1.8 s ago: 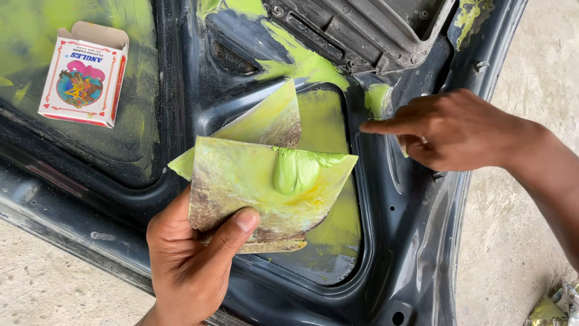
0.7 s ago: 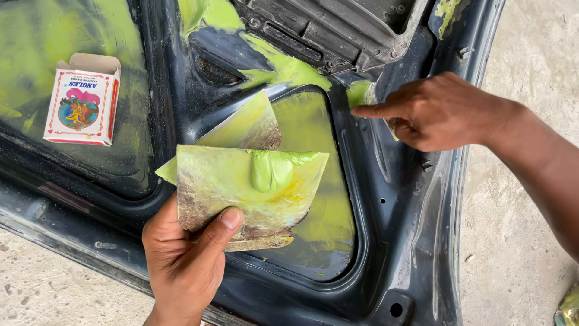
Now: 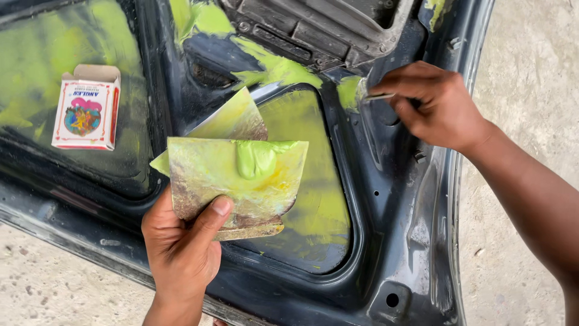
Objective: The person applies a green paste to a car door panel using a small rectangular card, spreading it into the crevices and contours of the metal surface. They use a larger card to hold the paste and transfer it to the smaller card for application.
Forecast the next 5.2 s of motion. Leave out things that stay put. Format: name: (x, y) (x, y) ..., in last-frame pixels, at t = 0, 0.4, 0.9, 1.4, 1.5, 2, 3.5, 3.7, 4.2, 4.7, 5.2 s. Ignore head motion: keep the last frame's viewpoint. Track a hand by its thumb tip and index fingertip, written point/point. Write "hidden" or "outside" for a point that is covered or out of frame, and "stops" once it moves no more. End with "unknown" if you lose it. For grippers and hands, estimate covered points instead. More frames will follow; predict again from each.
wide scraper with a blob of green paste: (233, 185) (248, 182) (277, 188) (244, 184) (250, 188) (279, 201) (212, 194) (214, 195) (216, 197) stops
green-stained scraper with a crusty handle: (228, 123) (244, 120) (273, 127) (239, 118) (242, 120) (278, 135) (211, 138) (213, 139) stops
small folded playing card: (380, 97) (393, 132) (341, 243) (334, 229) (367, 208) (364, 189) (376, 82) (374, 84) (370, 88) (369, 96) (379, 99)
left hand: (226, 205)/(211, 171) (238, 199)/(223, 164) (264, 204)/(254, 172) (235, 204)/(215, 165) (238, 205)/(221, 168) (269, 217)/(264, 180) (207, 210)/(188, 178) (209, 211)/(189, 178) stops
right hand: (394, 98)/(374, 96) (394, 142)/(381, 129) (381, 188)/(368, 172) (337, 231)/(330, 229) (367, 209)/(350, 208) (375, 206)/(345, 199) (388, 93)/(377, 80) (386, 95)/(376, 82) (378, 108)/(366, 91) (380, 112)/(363, 106) (396, 110)/(373, 102)

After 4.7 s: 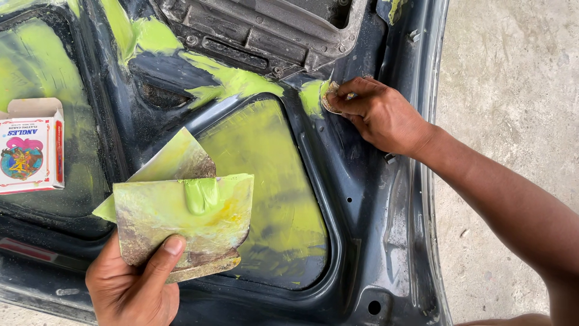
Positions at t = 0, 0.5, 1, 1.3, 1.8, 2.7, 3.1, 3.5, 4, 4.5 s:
wide scraper with a blob of green paste: (183, 225) (184, 224) (185, 225) (187, 225) (189, 225) (190, 226) (192, 226) (193, 226) (232, 222) (266, 233)
green-stained scraper with a crusty handle: (175, 164) (175, 163) (176, 162) (179, 162) (181, 161) (182, 162) (185, 161) (183, 162) (210, 158) (246, 162)
small folded playing card: (331, 100) (340, 103) (333, 89) (329, 93) (326, 96) (329, 110) (331, 114) (335, 118) (354, 134) (355, 220)
left hand: (179, 243)/(154, 207) (179, 243)/(154, 208) (179, 243)/(156, 208) (181, 242)/(159, 209) (183, 242)/(162, 209) (185, 243)/(162, 209) (185, 243)/(164, 207) (186, 241)/(168, 209) (216, 243)/(208, 206) (241, 249)/(235, 208)
right hand: (347, 113)/(329, 109) (361, 111)/(337, 105) (349, 103)/(334, 86) (340, 110)/(329, 92) (338, 113)/(325, 97) (345, 121)/(326, 113) (348, 123)/(328, 117) (350, 123)/(330, 124) (375, 138)/(361, 128) (354, 224)/(324, 223)

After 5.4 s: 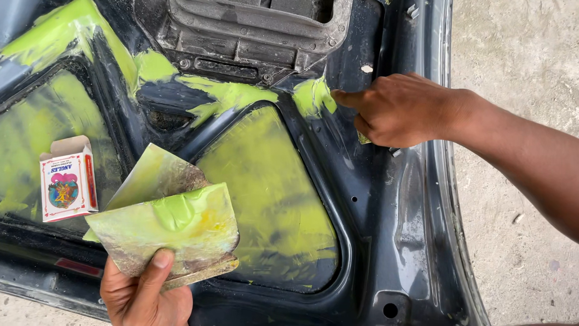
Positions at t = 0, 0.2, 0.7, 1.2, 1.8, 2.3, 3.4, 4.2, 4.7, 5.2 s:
wide scraper with a blob of green paste: (170, 235) (172, 235) (175, 237) (178, 237) (179, 235) (186, 229) (247, 233) (247, 236) (176, 239) (174, 239)
green-stained scraper with a crusty handle: (154, 179) (157, 179) (158, 180) (161, 181) (167, 177) (167, 174) (235, 159) (226, 172) (165, 178) (167, 182)
small folded playing card: (364, 138) (362, 145) (367, 125) (359, 109) (362, 116) (362, 121) (362, 246) (319, 189) (374, 127) (347, 101)
left hand: (166, 260)/(136, 222) (168, 261)/(139, 223) (168, 261)/(144, 224) (171, 260)/(147, 225) (171, 259)/(151, 226) (174, 253)/(155, 221) (222, 251)/(205, 220) (225, 255)/(216, 218) (165, 265)/(135, 228) (166, 265)/(131, 226)
right hand: (358, 122)/(336, 97) (355, 129)/(334, 104) (364, 114)/(340, 116) (349, 102)/(324, 88) (350, 106)/(323, 94) (351, 110)/(327, 106) (338, 253)/(287, 244) (318, 220)/(302, 212) (383, 119)/(347, 99) (361, 95)/(327, 73)

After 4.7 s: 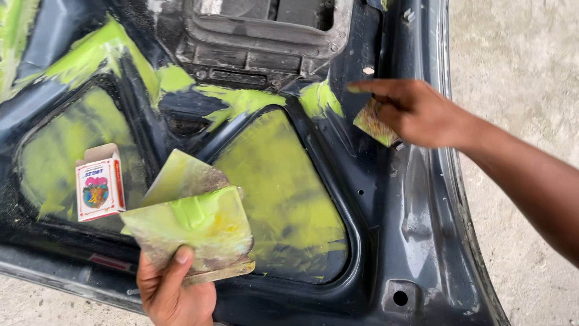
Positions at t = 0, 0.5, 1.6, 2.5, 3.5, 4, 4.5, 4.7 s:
wide scraper with a blob of green paste: (194, 234) (192, 234) (203, 237) (191, 236) (187, 237) (204, 243) (253, 252) (206, 219)
green-stained scraper with a crusty handle: (183, 178) (184, 182) (192, 182) (166, 183) (184, 185) (213, 192) (271, 188) (303, 170)
small folded playing card: (376, 123) (350, 99) (359, 128) (314, 241) stops
left hand: (185, 257)/(158, 225) (186, 258)/(154, 223) (192, 258)/(169, 226) (181, 258)/(163, 227) (178, 264)/(149, 232) (193, 266)/(169, 227) (232, 270)/(222, 212) (195, 247)/(166, 200)
right hand: (383, 114)/(349, 98) (361, 93)/(329, 75) (365, 129)/(332, 117) (311, 242)/(300, 235) (314, 236)/(303, 217) (385, 103)/(361, 73) (298, 230)/(281, 227) (318, 205)/(312, 171)

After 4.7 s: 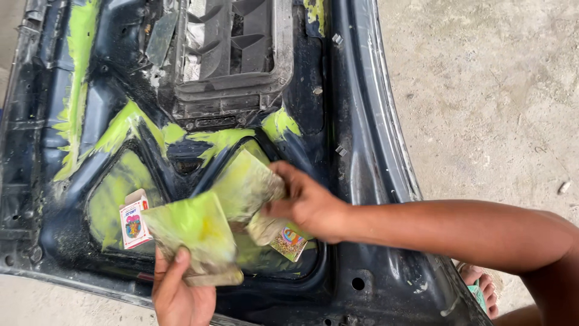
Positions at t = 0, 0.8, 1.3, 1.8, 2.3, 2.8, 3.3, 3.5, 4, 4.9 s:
wide scraper with a blob of green paste: (194, 237) (177, 245) (213, 245) (199, 257) (198, 249) (215, 261) (207, 245) (172, 241) (182, 258) (190, 255)
green-stained scraper with a crusty handle: (249, 192) (244, 191) (221, 213) (197, 194) (180, 171) (200, 189) (165, 211) (125, 223) (150, 236) (159, 231)
left hand: (185, 258)/(166, 227) (187, 269)/(176, 250) (213, 267)/(205, 238) (194, 280)/(180, 251) (197, 275)/(179, 248) (209, 285)/(194, 256) (202, 265)/(192, 232) (172, 265)/(156, 241) (177, 280)/(165, 256) (187, 277)/(173, 252)
right hand: (262, 216)/(259, 191) (248, 193)/(263, 166) (239, 226)/(226, 224) (236, 192)/(205, 211) (221, 179)/(202, 169) (226, 195)/(217, 174) (192, 259)/(182, 234) (211, 185)/(205, 179) (258, 154)/(244, 142) (271, 129)/(247, 140)

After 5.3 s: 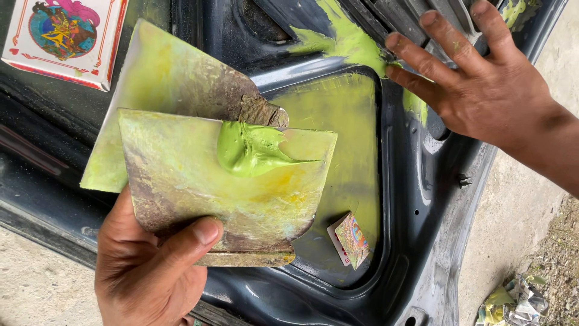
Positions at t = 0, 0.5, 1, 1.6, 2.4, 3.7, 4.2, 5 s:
left hand: (210, 230)/(171, 157) (210, 230)/(172, 154) (209, 231)/(172, 156) (211, 229)/(180, 155) (213, 231)/(178, 159) (214, 235)/(181, 160) (213, 236)/(183, 163) (213, 234)/(177, 158)
right hand: (417, 85)/(383, 71) (422, 94)/(380, 72) (424, 130)/(388, 100) (446, 62)/(396, 64) (445, 60)/(389, 71) (408, 86)/(372, 65) (403, 86)/(371, 63) (427, 84)/(375, 73)

